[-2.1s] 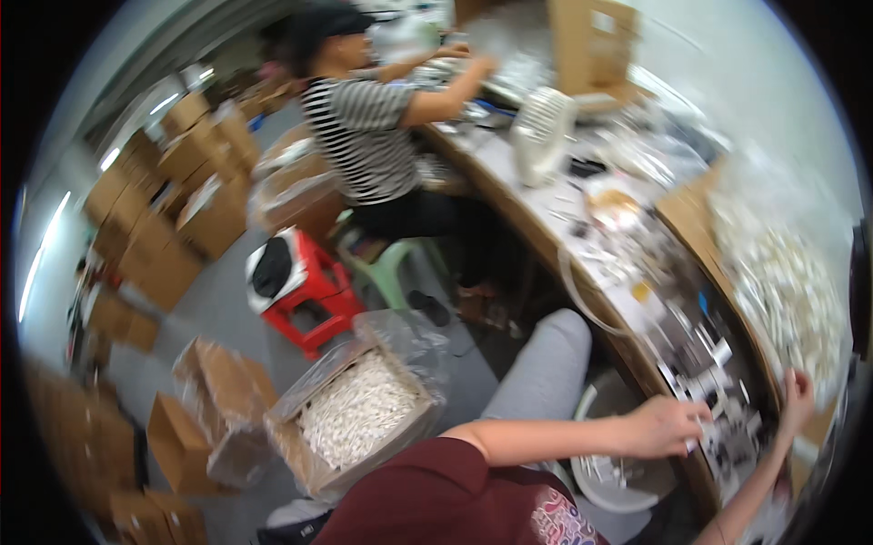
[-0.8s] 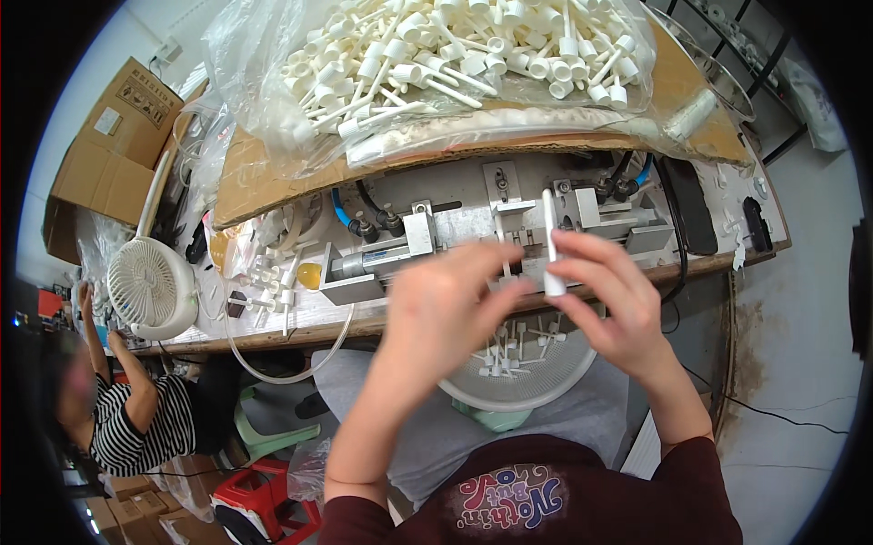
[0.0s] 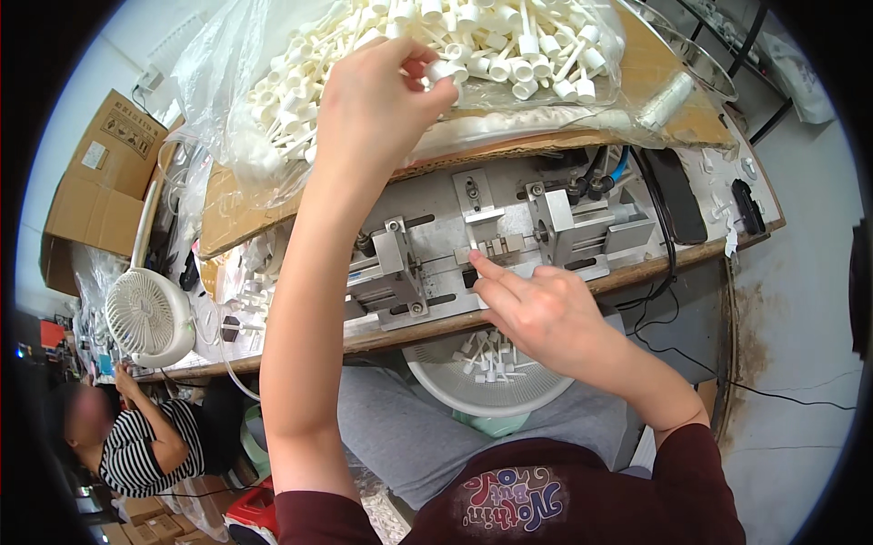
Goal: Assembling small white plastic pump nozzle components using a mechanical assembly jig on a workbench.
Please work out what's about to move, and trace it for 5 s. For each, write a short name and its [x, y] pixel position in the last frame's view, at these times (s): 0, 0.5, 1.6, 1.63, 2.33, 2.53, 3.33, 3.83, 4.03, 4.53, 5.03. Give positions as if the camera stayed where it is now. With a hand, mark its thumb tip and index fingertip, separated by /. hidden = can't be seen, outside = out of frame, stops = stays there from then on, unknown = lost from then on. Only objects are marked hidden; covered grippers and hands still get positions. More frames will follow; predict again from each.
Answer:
white plastic nozzle: [442, 74] [480, 263] hidden hidden hidden hidden hidden hidden hidden hidden hidden
white plastic nozzle: hidden hidden [509, 87] [511, 86] [485, 255] [485, 258] [475, 249] [483, 283] hidden hidden hidden
white plastic nozzle: hidden hidden hidden hidden [501, 81] [501, 77] [514, 166] [508, 270] [477, 260] [480, 273] hidden
white plastic nozzle: hidden hidden hidden hidden hidden hidden hidden hidden hidden [363, 61] [471, 254]
left hand: [435, 85]/[427, 66] [487, 319]/[490, 290] [510, 104]/[505, 80] [517, 101]/[512, 80] [483, 296]/[489, 257] [490, 318]/[495, 291] [482, 312]/[488, 284] [404, 189]/[393, 160] [350, 88]/[330, 73] [382, 69]/[360, 58] [479, 316]/[483, 286]
right hand: [497, 305]/[493, 287] [508, 61]/[521, 32] [509, 315]/[498, 292] [507, 314]/[496, 291] [511, 110]/[521, 87] [501, 86]/[510, 64] [519, 208]/[516, 171] [527, 313]/[521, 289] [508, 314]/[501, 300] [496, 282]/[496, 258] [433, 72]/[459, 48]

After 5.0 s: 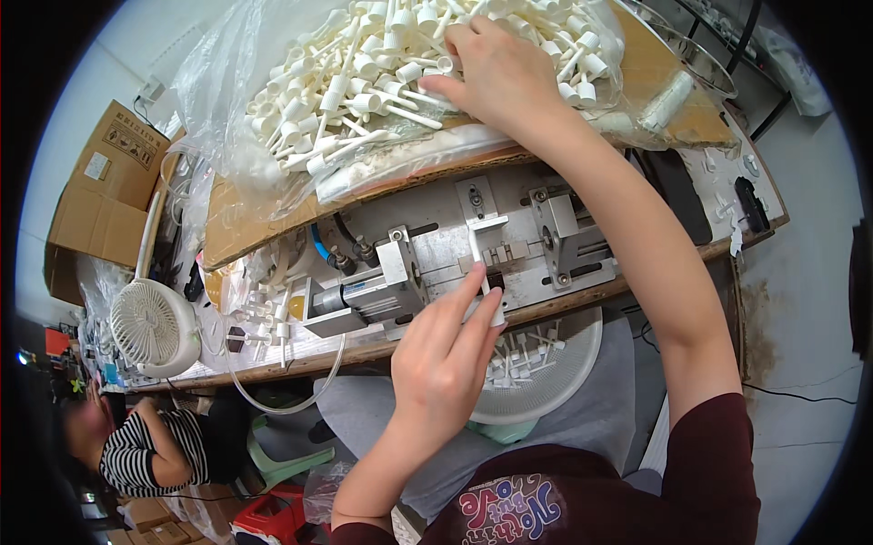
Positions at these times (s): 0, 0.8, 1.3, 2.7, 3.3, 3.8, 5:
white plastic nozzle: [479, 262] [489, 286] hidden hidden hidden hidden hidden
white plastic nozzle: hidden [524, 236] [478, 257] hidden hidden hidden hidden
white plastic nozzle: hidden hidden [466, 68] [483, 264] hidden hidden hidden
white plastic nozzle: hidden hidden hidden [530, 228] [478, 256] [495, 317] hidden
white plastic nozzle: hidden hidden hidden hidden [448, 110] [479, 240] [480, 251]
left hand: [487, 324]/[491, 294] [480, 233]/[473, 203] [476, 80]/[465, 52] [498, 313]/[490, 279] [470, 121]/[444, 100] [479, 289]/[488, 251] [494, 320]/[494, 292]
right hand: [436, 78]/[462, 54] [532, 281]/[531, 246] [510, 320]/[499, 299] [535, 267]/[534, 232] [504, 318]/[506, 309] [584, 76]/[565, 55] [550, 35]/[554, 28]

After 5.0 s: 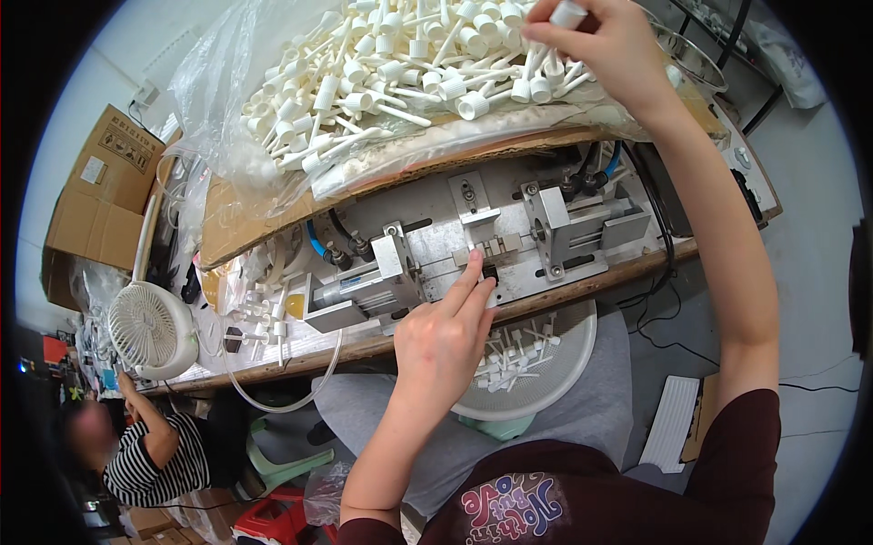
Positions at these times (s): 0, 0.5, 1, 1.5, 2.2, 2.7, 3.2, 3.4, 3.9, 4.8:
white plastic nozzle: hidden [516, 276] [476, 254] [485, 280] hidden hidden hidden hidden hidden hidden
white plastic nozzle: [561, 23] [546, 202] [578, 183] [509, 276] [481, 281] hidden hidden hidden hidden hidden
white plastic nozzle: hidden hidden hidden hidden [457, 163] [478, 261] [474, 249] [476, 253] hidden hidden
white plastic nozzle: hidden hidden hidden hidden hidden hidden hidden [567, 41] [569, 295] [497, 302]
white plastic nozzle: hidden hidden hidden hidden hidden [512, 87] [539, 65] [598, 50] [600, 300] [579, 324]
left hand: [488, 313]/[486, 286] [513, 320]/[501, 263] [496, 311]/[489, 285] [471, 182]/[456, 148] [474, 195]/[459, 157] [488, 324]/[485, 295] [486, 309]/[485, 283] [494, 317]/[490, 288] [499, 333]/[494, 301] [510, 350]/[506, 313]
right hand: [535, 33]/[539, 26] [536, 177]/[520, 161] [629, 179]/[573, 142] [525, 322]/[521, 296] [509, 271]/[505, 244] [529, 75]/[513, 62] [542, 70]/[547, 65] [558, 76]/[561, 85] [535, 310]/[533, 300] [536, 309]/[527, 252]

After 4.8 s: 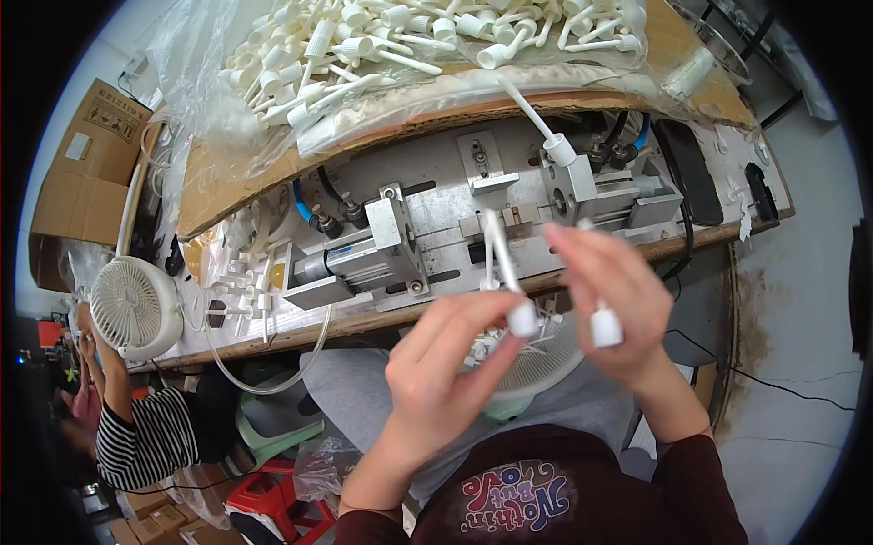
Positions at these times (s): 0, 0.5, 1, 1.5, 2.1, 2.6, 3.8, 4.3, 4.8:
white plastic nozzle: [544, 131] [551, 145] [556, 275] [482, 221] [494, 277] hidden hidden hidden hidden
white plastic nozzle: [511, 283] [482, 227] [487, 252] hidden hidden hidden hidden hidden hidden
white plastic nozzle: [602, 313] [626, 216] [602, 304] [610, 277] [506, 252] [481, 216] [482, 217] [493, 257] hidden
white plastic nozzle: hidden hidden hidden hidden hidden [462, 49] [403, 240] [474, 248] [484, 219]
left hand: [520, 337]/[519, 295] [490, 290]/[496, 260] [523, 328]/[520, 294] [492, 293]/[482, 276] [497, 88]/[483, 59] [500, 50]/[489, 38] [418, 301]/[394, 240] [478, 307]/[481, 272] [488, 292]/[493, 262]
right hand: [552, 292]/[550, 227] [551, 192]/[576, 184] [530, 327]/[542, 308] [593, 325]/[594, 240] [527, 304]/[525, 281] [496, 290]/[499, 268] [506, 288]/[503, 271] [394, 46]/[390, 8] [432, 58]/[413, 37]

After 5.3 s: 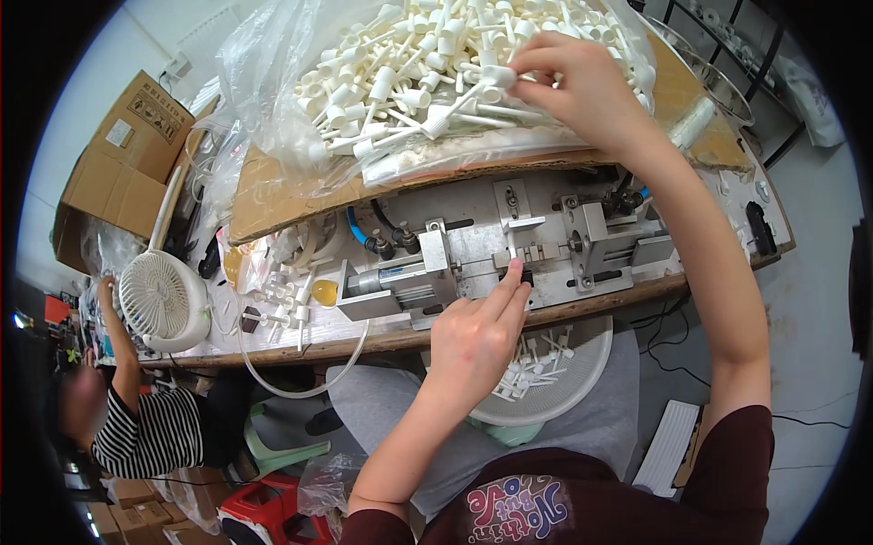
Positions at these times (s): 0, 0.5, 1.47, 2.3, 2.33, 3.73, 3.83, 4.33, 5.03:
white plastic nozzle: [486, 83] [545, 274] [528, 313] hidden hidden hidden hidden hidden hidden
white plastic nozzle: hidden hidden hidden [580, 316] [592, 307] [511, 250] [510, 250] hidden hidden
white plastic nozzle: hidden hidden hidden hidden hidden [485, 95] [479, 111] [509, 269] [515, 255]
white plastic nozzle: hidden hidden hidden hidden hidden hidden hidden [498, 85] [558, 222]
left hand: [519, 315]/[523, 289] [452, 158]/[448, 123] [509, 322]/[517, 292] [529, 309]/[512, 260] [526, 312]/[511, 268] [509, 105]/[477, 87] [503, 129]/[473, 106] [516, 317]/[515, 290] [518, 294]/[516, 269]
right hand: [516, 83]/[513, 73] [553, 306]/[555, 278] [481, 99]/[472, 84] [554, 286]/[529, 247] [561, 280]/[539, 241] [529, 315]/[527, 298] [525, 311]/[523, 286] [501, 104]/[503, 89] [557, 272]/[558, 237]

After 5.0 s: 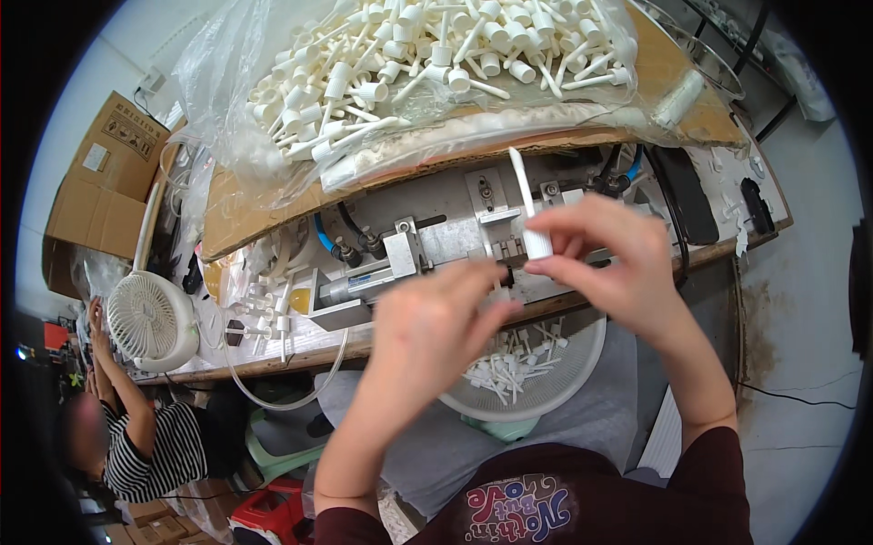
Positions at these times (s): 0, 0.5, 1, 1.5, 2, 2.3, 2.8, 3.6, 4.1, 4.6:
white plastic nozzle: [531, 215] [485, 246] [505, 294] hidden hidden hidden hidden hidden hidden hidden
white plastic nozzle: [468, 83] [470, 81] [482, 228] [488, 255] [486, 248] [497, 283] hidden hidden hidden hidden
white plastic nozzle: hidden hidden hidden hidden [523, 79] [552, 42] [489, 271] [498, 283] hidden hidden
white plastic nozzle: hidden hidden hidden hidden hidden hidden [551, 80] [541, 196] [485, 248] hidden
white plastic nozzle: hidden hidden hidden hidden hidden hidden hidden [483, 114] [491, 108] [496, 219]
left hand: [495, 293]/[491, 267] [477, 90]/[454, 75] [481, 282]/[480, 238] [497, 323]/[499, 299] [499, 317]/[500, 287] [511, 301]/[496, 255] [499, 315]/[498, 280] [493, 235]/[487, 198] [504, 120]/[470, 100] [475, 271]/[486, 219]
right hand: [535, 268]/[533, 230] [514, 311]/[505, 294] [509, 51]/[467, 5] [463, 68]/[428, 38] [522, 91]/[513, 59] [552, 48]/[552, 34] [553, 110]/[558, 79] [543, 240]/[549, 200] [514, 318]/[512, 304] [503, 299]/[513, 227]

